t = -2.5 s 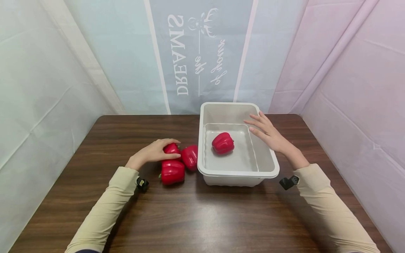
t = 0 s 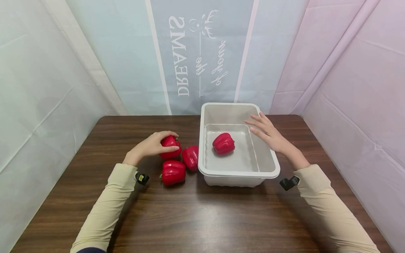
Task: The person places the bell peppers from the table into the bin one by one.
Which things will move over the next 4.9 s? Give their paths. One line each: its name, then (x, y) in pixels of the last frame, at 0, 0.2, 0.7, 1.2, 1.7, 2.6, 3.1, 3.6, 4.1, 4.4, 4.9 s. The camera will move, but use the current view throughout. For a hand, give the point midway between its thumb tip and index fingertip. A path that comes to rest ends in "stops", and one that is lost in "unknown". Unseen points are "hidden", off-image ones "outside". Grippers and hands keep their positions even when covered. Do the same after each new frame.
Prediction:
red bell pepper: (170, 148) (170, 147) (171, 145) (172, 144) (173, 143) (174, 140) (175, 139) (176, 138) (177, 137) stops
left hand: (178, 144) (179, 143) (180, 141) (181, 140) (182, 138) (182, 136) (183, 134) (184, 133) (185, 132) stops

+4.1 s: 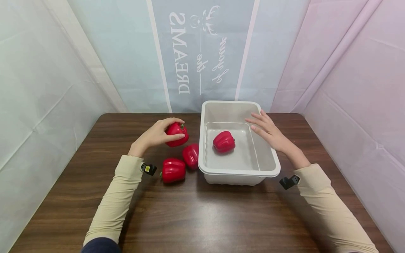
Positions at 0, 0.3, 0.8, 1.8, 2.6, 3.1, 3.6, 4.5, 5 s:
red bell pepper: (177, 134) (177, 134) (178, 132) (179, 131) (180, 130) (182, 128) (183, 127) (184, 125) (186, 124)
left hand: (185, 130) (185, 129) (187, 127) (188, 126) (189, 125) (190, 124) (191, 123) (192, 120) (194, 119)

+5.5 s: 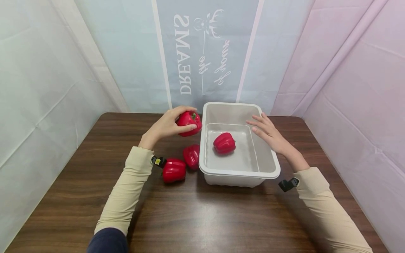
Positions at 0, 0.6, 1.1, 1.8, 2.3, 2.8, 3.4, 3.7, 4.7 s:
red bell pepper: (189, 124) (191, 122) (192, 122) (193, 122) (194, 121) (196, 119) (198, 118) (199, 117) (202, 116)
left hand: (198, 119) (200, 118) (201, 118) (203, 117) (204, 116) (205, 116) (207, 114) (208, 114) (211, 113)

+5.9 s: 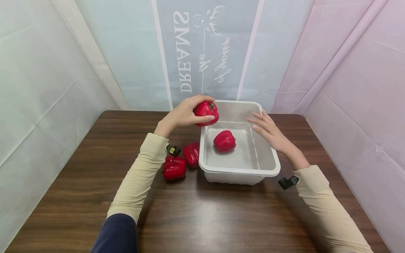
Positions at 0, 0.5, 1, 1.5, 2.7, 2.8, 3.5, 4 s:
red bell pepper: (206, 113) (208, 114) (209, 114) (211, 114) (216, 116) (216, 116) (218, 118) (219, 119)
left hand: (217, 110) (218, 110) (220, 111) (223, 111) (227, 113) (227, 114) (229, 115) (230, 117)

